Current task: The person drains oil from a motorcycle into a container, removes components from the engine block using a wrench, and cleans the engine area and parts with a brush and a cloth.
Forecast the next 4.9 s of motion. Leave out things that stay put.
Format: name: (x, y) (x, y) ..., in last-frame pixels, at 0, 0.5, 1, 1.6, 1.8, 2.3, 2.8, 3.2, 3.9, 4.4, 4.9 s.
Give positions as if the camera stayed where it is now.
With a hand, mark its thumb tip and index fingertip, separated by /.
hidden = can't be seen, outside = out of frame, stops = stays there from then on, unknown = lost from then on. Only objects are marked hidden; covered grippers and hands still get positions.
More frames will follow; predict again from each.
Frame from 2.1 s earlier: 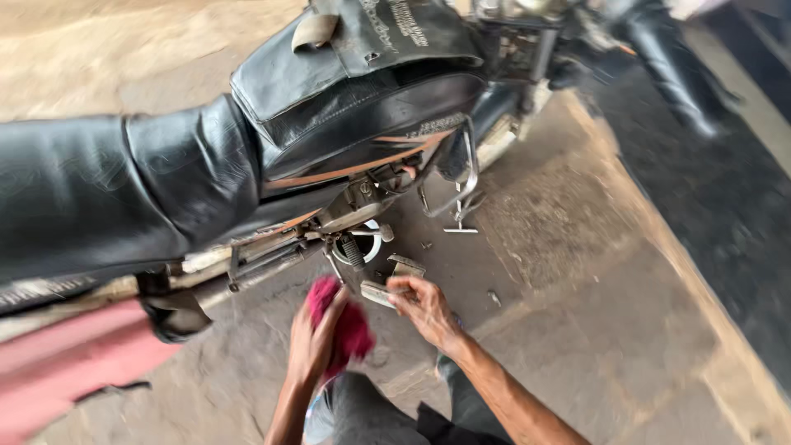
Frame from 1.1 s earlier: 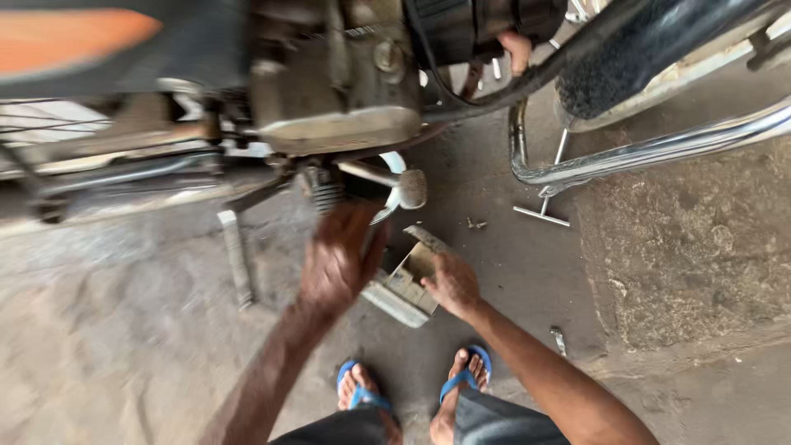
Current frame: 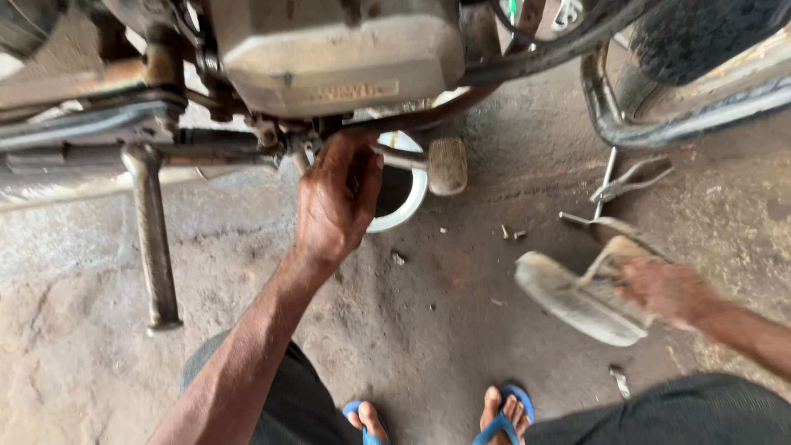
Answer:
small beige stool: (593, 287) (640, 289) stops
white round oil container: (386, 185) (386, 185) (418, 173) (546, 134) (544, 133) (547, 172) stops
shallow metal pan: (418, 108) (418, 108) hidden hidden hidden hidden (438, 167) (440, 184) stops
cleaning brush: hidden hidden hidden hidden hidden hidden hidden hidden (451, 182) (608, 198) outside
left hand: (373, 156)/(373, 136) (370, 145)/(367, 126) (368, 142)/(362, 119) (369, 145)/(365, 120) (367, 139)/(361, 114) (369, 150)/(364, 123) (370, 159)/(367, 122) (374, 173)/(370, 134) (377, 188)/(372, 153) (372, 180)/(367, 154) (367, 180)/(361, 159)
right hand: (625, 279)/(618, 278) (434, 201)/(448, 198) (452, 207)/(443, 206) (556, 179)/(551, 179) (552, 171)/(543, 178) (438, 114)/(427, 124) (462, 192)/(460, 200) (392, 172)/(394, 150) (437, 179)/(441, 183) (632, 189)/(618, 188) outside

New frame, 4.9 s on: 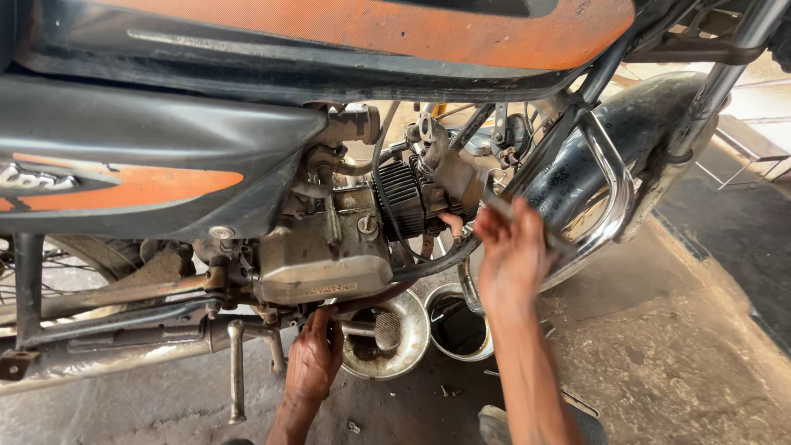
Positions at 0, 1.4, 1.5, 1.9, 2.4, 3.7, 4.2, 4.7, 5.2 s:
cleaning brush: (494, 203) (411, 145) (406, 146) (409, 149) (413, 148) hidden (452, 321) (506, 167) (505, 137)
left hand: (334, 326)/(331, 313) (333, 323)/(326, 302) (331, 321)/(326, 302) (331, 322)/(326, 303) (330, 323)/(325, 303) (334, 313)/(332, 295) stops
right hand: (524, 204)/(511, 202) (390, 150)/(401, 164) (395, 150)/(408, 162) (388, 144)/(396, 149) (394, 154)/(403, 162) (380, 356)/(391, 320) (449, 322)/(447, 312) (491, 160)/(495, 152) (494, 140)/(495, 140)

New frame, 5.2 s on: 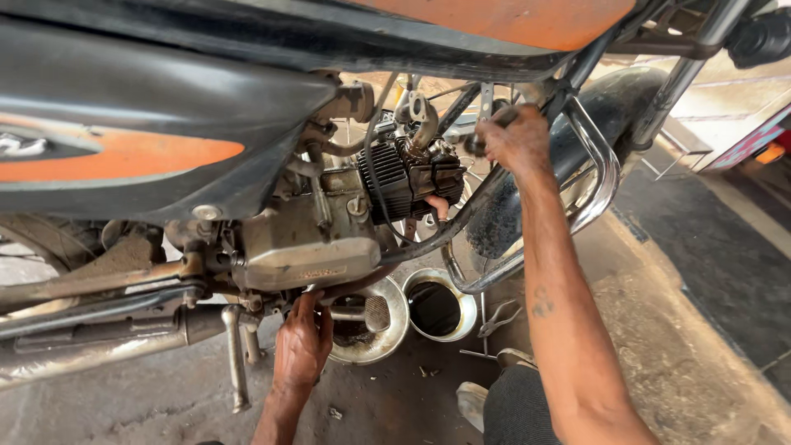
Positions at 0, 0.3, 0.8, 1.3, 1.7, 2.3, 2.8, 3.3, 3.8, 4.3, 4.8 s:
cleaning brush: (492, 129) (486, 130) (471, 132) (470, 134) (467, 133) (453, 138) (461, 135) (463, 132) (462, 135) (466, 138) (446, 137)
right hand: (481, 132)/(481, 132) (480, 132)/(476, 129) (464, 135)/(471, 128) (458, 136)/(458, 129) (455, 129)/(452, 134) (461, 123)/(457, 124) (455, 130)/(462, 122) (466, 124)/(491, 106) (455, 136)/(467, 125) (462, 141)/(470, 128) (444, 141)/(453, 130)

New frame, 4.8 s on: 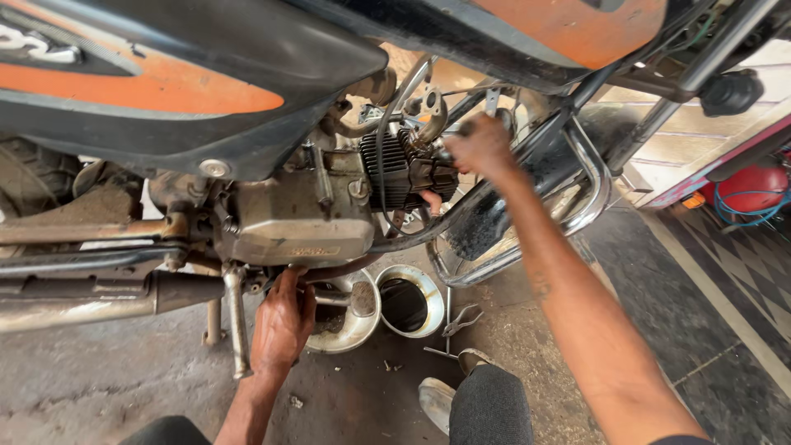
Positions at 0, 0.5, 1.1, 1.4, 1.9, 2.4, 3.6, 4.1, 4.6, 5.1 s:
cleaning brush: (455, 140) (470, 137) (469, 121) (474, 138) (447, 293) hidden (470, 195) (480, 194) (475, 217) (484, 175)
left hand: (307, 289)/(302, 268) (310, 285)/(307, 267) (319, 295)/(317, 275) (318, 299)/(315, 275) (315, 299)/(310, 265) (311, 302)/(309, 262) (291, 302)/(291, 271) stops
right hand: (453, 143)/(462, 134) (461, 138)/(474, 136) (468, 127)/(474, 130) (467, 134)/(468, 129) (450, 291)/(445, 285) (335, 309)/(329, 310) (492, 202)/(483, 204) (508, 205)/(497, 208) (473, 213)/(471, 221) (507, 176)/(502, 185)

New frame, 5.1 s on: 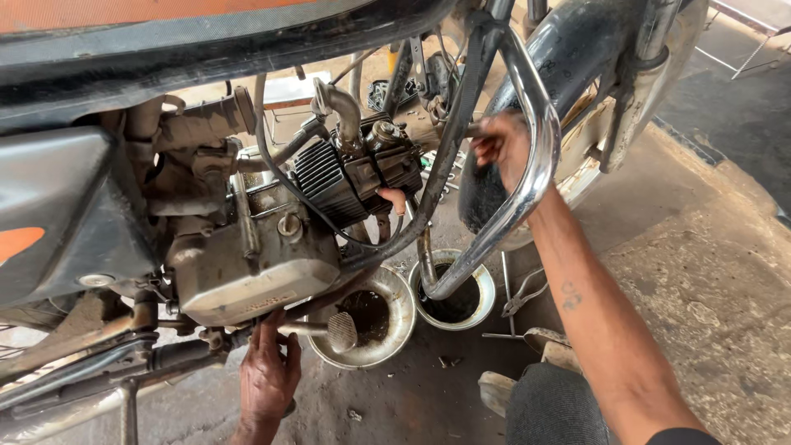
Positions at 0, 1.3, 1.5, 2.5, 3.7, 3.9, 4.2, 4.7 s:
white round oil container: (451, 290) (451, 290) (451, 290) (442, 279) (384, 367) (378, 391) stops
shallow metal pan: (360, 316) (360, 316) (360, 316) (351, 286) (376, 260) (380, 260) (378, 280) (378, 280)
cleaning brush: (460, 131) (475, 219) (443, 294) (437, 302) (376, 401) (370, 406) (412, 309) hidden
left hand: (290, 336)/(279, 304) (289, 323)/(278, 293) (292, 319)/(278, 291) (342, 328)/(344, 333) (351, 298)/(362, 290) (354, 298)/(361, 296) (348, 304)/(351, 310) (357, 392)/(349, 376)
right hand: (489, 122)/(487, 135) (514, 222)/(502, 221) (451, 298)/(448, 291) (430, 316)/(430, 315) (373, 429)/(368, 416) (363, 419)/(366, 406) (398, 303)/(399, 302) (382, 304)/(383, 303)

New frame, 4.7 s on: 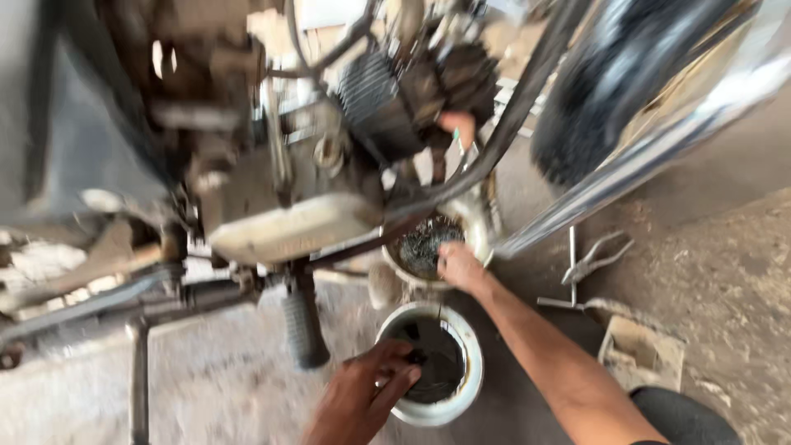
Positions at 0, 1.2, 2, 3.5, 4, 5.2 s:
cleaning brush: hidden (527, 122) (510, 136) (481, 145) (532, 222) (573, 98)
left hand: (415, 366)/(407, 344) (556, 200)/(530, 224) (544, 199)/(522, 222) (569, 203)/(541, 224) (572, 183)/(555, 188) (603, 171)/(585, 149)
right hand: (443, 263)/(443, 262) (527, 101)/(518, 108) (509, 125)/(502, 135) (480, 129)/(471, 140) (542, 212)/(531, 218) (602, 90)/(582, 98)

